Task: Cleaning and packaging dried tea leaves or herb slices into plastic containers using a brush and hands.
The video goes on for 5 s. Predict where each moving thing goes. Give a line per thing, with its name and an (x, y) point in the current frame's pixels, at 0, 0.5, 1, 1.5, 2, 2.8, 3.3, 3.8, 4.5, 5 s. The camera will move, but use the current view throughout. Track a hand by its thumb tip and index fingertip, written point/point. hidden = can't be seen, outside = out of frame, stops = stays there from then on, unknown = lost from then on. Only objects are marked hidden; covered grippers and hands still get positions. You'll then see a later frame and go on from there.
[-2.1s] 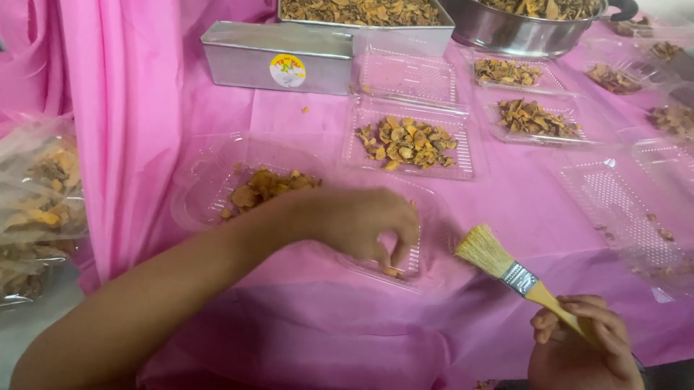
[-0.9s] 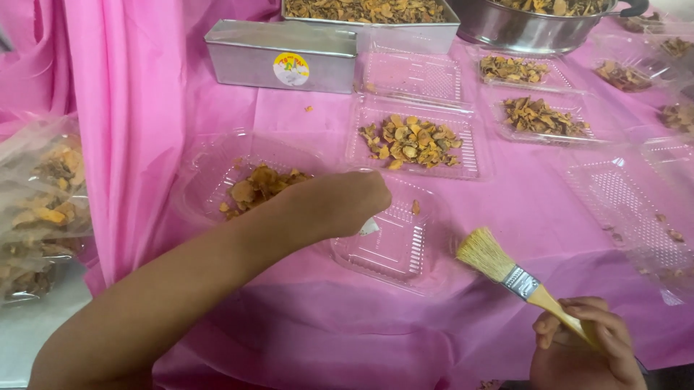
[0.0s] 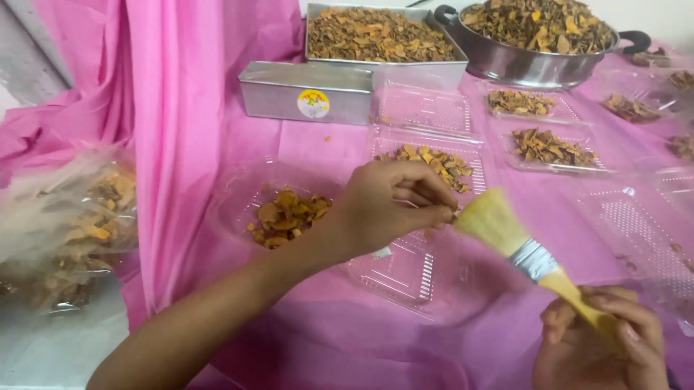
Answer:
yellow-handled paintbrush: (542, 269) (575, 288) (627, 269) (560, 238) (567, 243) (574, 240) (585, 249) stops
small clear plastic bag: hidden hidden hidden hidden (326, 62) (328, 70) (414, 111) (514, 201) (498, 192) (465, 188)
left hand: (453, 216)/(455, 204) (462, 146)/(474, 142) (313, 73)/(329, 69) (321, 54)/(307, 62) (311, 27)/(309, 77) (315, 36)/(296, 57) (390, 86)/(403, 73) (465, 200)/(486, 197) (438, 186)/(452, 163) (429, 187)/(435, 186)
right hand: (616, 335)/(587, 317) (661, 352)/(622, 320) (631, 330)/(624, 289) (553, 286)/(541, 265) (552, 288)/(539, 267) (553, 288)/(540, 270) (571, 275)/(555, 254) (575, 231)/(588, 194) (560, 217)/(544, 222) (545, 227)/(522, 225)

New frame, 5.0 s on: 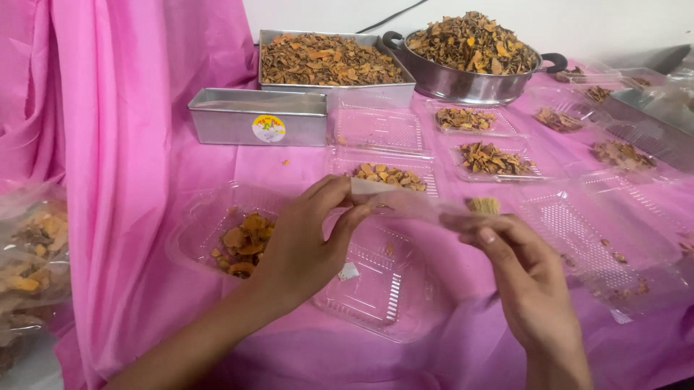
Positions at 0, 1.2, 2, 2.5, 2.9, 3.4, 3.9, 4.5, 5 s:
small clear plastic bag: (407, 203) (328, 136) (354, 168) (374, 146) (384, 148) (385, 144) (335, 143) (348, 172) (366, 154)
portion of dried herb slices: (388, 177) (388, 177) (382, 189) (374, 186) (380, 188) (382, 191) (361, 184) (374, 188) (379, 172)
left hand: (370, 204)/(379, 202) (347, 167)/(359, 140) (347, 202)/(347, 153) (371, 177)/(365, 129) (388, 178)/(382, 132) (387, 171)/(383, 128) (335, 172)/(336, 120) (340, 204)/(346, 152) (367, 188)/(351, 147)
right hand: (481, 234)/(461, 233) (428, 173)/(409, 162) (406, 185)/(406, 173) (399, 165)/(398, 147) (404, 136)/(405, 125) (417, 107)/(411, 112) (363, 206)/(367, 163) (388, 194)/(384, 184) (383, 133)/(390, 126)

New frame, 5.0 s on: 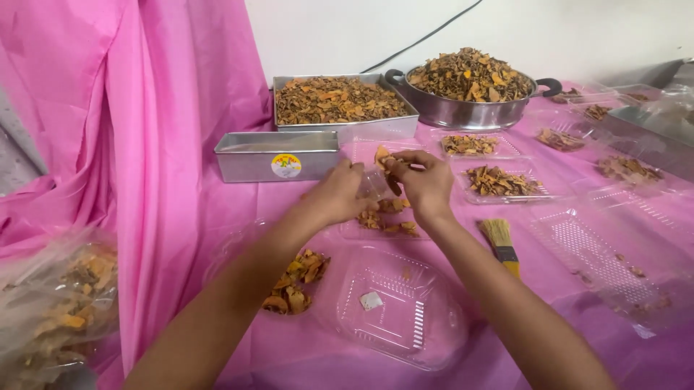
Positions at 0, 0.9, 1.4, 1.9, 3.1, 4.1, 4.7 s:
small clear plastic bag: (375, 184) (379, 181) (384, 174) (384, 173) (347, 180) (371, 175) (376, 175)
portion of dried herb slices: (388, 200) (385, 207) (387, 200) (391, 211) (359, 214) (380, 170) (380, 173)
left hand: (378, 216)/(361, 178) (377, 201)/(370, 162) (380, 196)/(377, 158) (392, 194)/(377, 153) (355, 211)/(345, 159) (372, 195)/(366, 159) (380, 197)/(370, 157)
right hand: (390, 164)/(396, 157) (392, 164)/(400, 161) (399, 161)/(399, 144) (433, 130)/(395, 138) (364, 230)/(358, 218) (376, 163)/(378, 164) (388, 161)/(382, 149)

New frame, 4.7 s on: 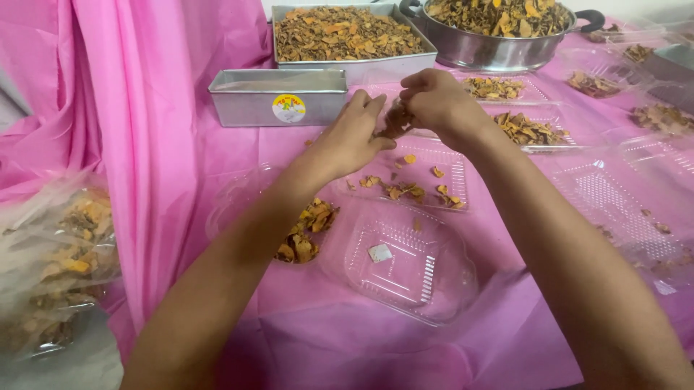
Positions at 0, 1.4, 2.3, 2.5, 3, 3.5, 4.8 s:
small clear plastic bag: (390, 119) (342, 108) (352, 124) (361, 125) (380, 130) (361, 124) (374, 134)
portion of dried herb slices: (397, 117) (342, 133) (350, 142) (357, 144) (379, 141) (359, 141) (371, 144)
left hand: (394, 145)/(385, 98) (356, 108)/(331, 59) (366, 130)/(345, 78) (375, 140)/(359, 81) (396, 140)/(377, 84) (370, 132)/(349, 79) (388, 148)/(371, 87)
right hand: (406, 102)/(398, 89) (423, 186)/(392, 170) (412, 186)/(399, 181) (419, 141)/(414, 128) (401, 87)/(392, 81) (386, 192)/(378, 167) (404, 87)/(398, 76)

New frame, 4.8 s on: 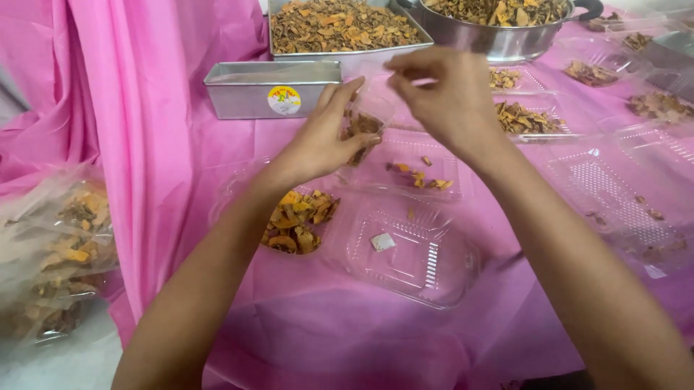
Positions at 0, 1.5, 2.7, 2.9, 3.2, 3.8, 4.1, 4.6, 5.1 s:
small clear plastic bag: (367, 125) (366, 124) (367, 128) (368, 129) (369, 130) (370, 132) (369, 135) (361, 93) (413, 124)
portion of dried herb slices: (362, 134) (362, 134) (362, 137) (363, 136) (363, 137) (365, 140) (364, 143) (363, 119) (405, 156)
left hand: (380, 138)/(363, 78) (376, 154)/(369, 90) (376, 158)/(371, 96) (376, 158)/(372, 97) (374, 158)/(370, 98) (377, 158)/(371, 99) (379, 158)/(373, 96) (353, 94)/(346, 42) (405, 95)/(423, 47)
right hand: (394, 76)/(388, 66) (396, 188)/(388, 173) (388, 107)/(380, 94) (400, 112)/(390, 99) (416, 101)/(403, 91) (417, 174)/(414, 169) (436, 81)/(440, 82) (457, 95)/(446, 83) (454, 100)/(465, 76)

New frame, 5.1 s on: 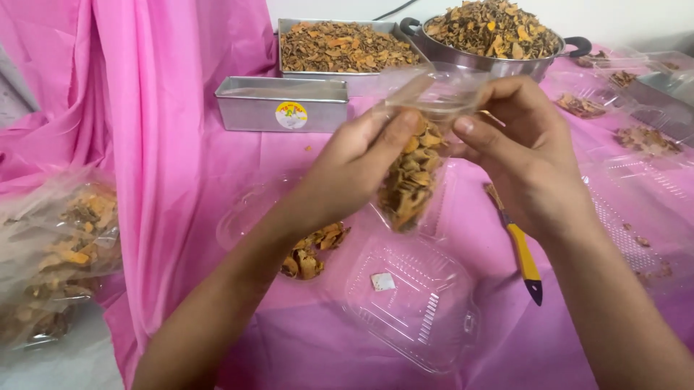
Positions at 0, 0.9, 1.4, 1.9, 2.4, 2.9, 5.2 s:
small clear plastic bag: (421, 146) (423, 167) (428, 177) (424, 182) (438, 185) (441, 195) (67, 228)
portion of dried herb slices: (412, 175) (415, 192) (421, 199) (419, 207) (436, 205) (439, 210) (73, 256)
left hand: (416, 120)/(433, 78) (417, 119)/(455, 98) (437, 149)/(441, 149) (434, 155)/(440, 161) (450, 162)/(454, 167) (440, 156)/(443, 164) (28, 180)/(12, 176)
right hand: (459, 127)/(470, 106) (476, 163)/(467, 149) (463, 163)/(510, 134) (459, 169)/(461, 163) (471, 177)/(477, 179) (466, 170)/(477, 177) (550, 342)/(510, 328)

